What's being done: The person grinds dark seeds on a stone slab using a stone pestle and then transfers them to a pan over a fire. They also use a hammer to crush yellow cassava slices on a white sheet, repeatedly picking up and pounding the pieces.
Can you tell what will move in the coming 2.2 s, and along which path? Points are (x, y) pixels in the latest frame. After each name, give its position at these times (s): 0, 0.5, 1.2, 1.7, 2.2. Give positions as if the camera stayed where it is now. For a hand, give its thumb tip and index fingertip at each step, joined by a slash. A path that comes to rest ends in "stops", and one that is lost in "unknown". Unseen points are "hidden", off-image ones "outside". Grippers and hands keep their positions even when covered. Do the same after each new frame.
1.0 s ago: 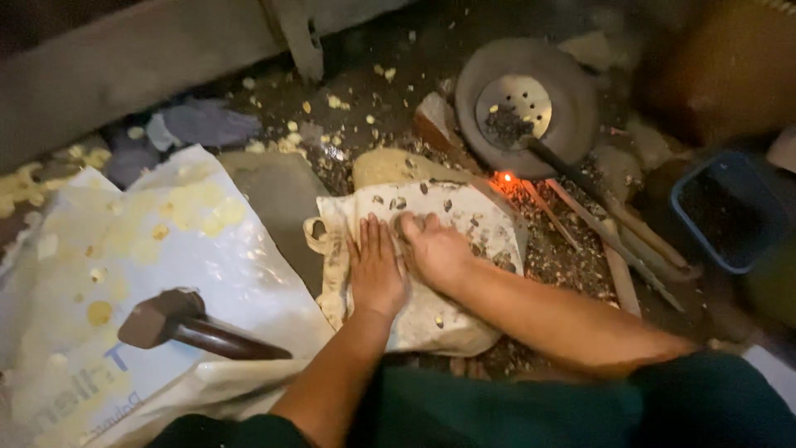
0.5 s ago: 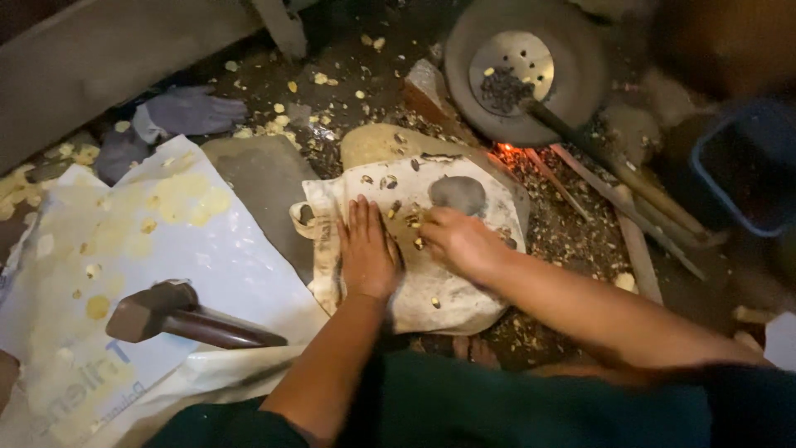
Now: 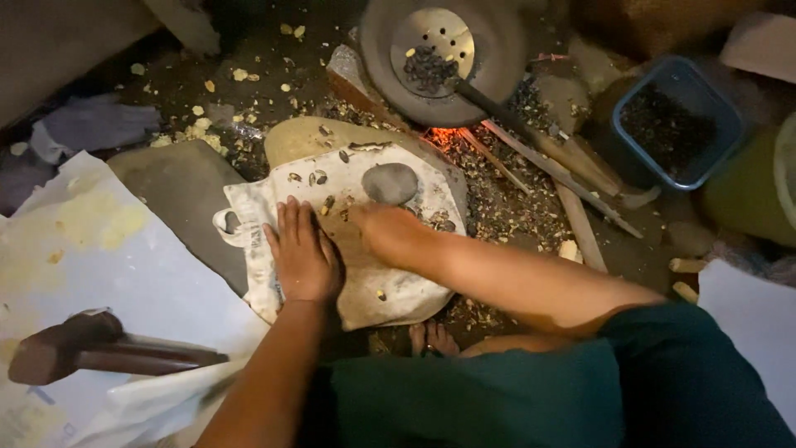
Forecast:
small yellow seed kernel: (381, 295) (361, 275) (336, 249) hidden hidden
left hand: (322, 234)/(308, 204) (385, 291)/(377, 284) (325, 241)/(340, 248) (331, 213)/(331, 204) (343, 220)/(345, 214)
right hand: (364, 249)/(361, 240) (382, 234)/(379, 225) (356, 223)/(345, 216) (375, 240)/(372, 232) (380, 230)/(377, 222)

